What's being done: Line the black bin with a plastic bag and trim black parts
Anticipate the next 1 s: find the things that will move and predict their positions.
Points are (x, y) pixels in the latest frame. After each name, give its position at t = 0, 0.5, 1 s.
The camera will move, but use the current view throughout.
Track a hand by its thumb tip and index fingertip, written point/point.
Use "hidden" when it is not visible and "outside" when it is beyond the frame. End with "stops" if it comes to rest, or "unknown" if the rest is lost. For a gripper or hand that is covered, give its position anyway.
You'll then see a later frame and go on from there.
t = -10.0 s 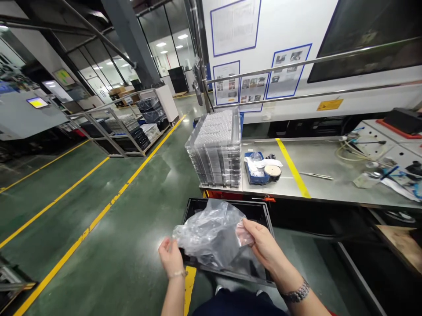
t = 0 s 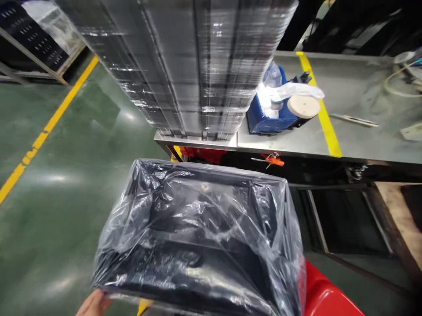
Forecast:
clear plastic bag: hidden (205, 231) (216, 231)

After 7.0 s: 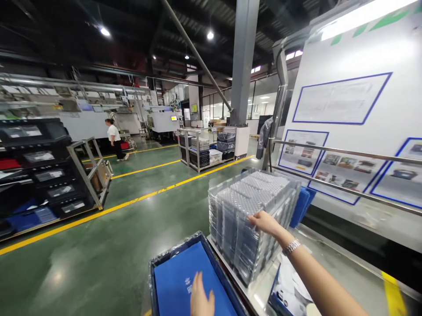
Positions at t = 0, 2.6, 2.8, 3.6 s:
blue sheet: (188, 283) (194, 297) (194, 304) (199, 314)
clear plastic tray: (254, 190) (193, 298) (194, 302) (198, 310)
left hand: (212, 289)/(204, 273) outside outside outside/(182, 312)

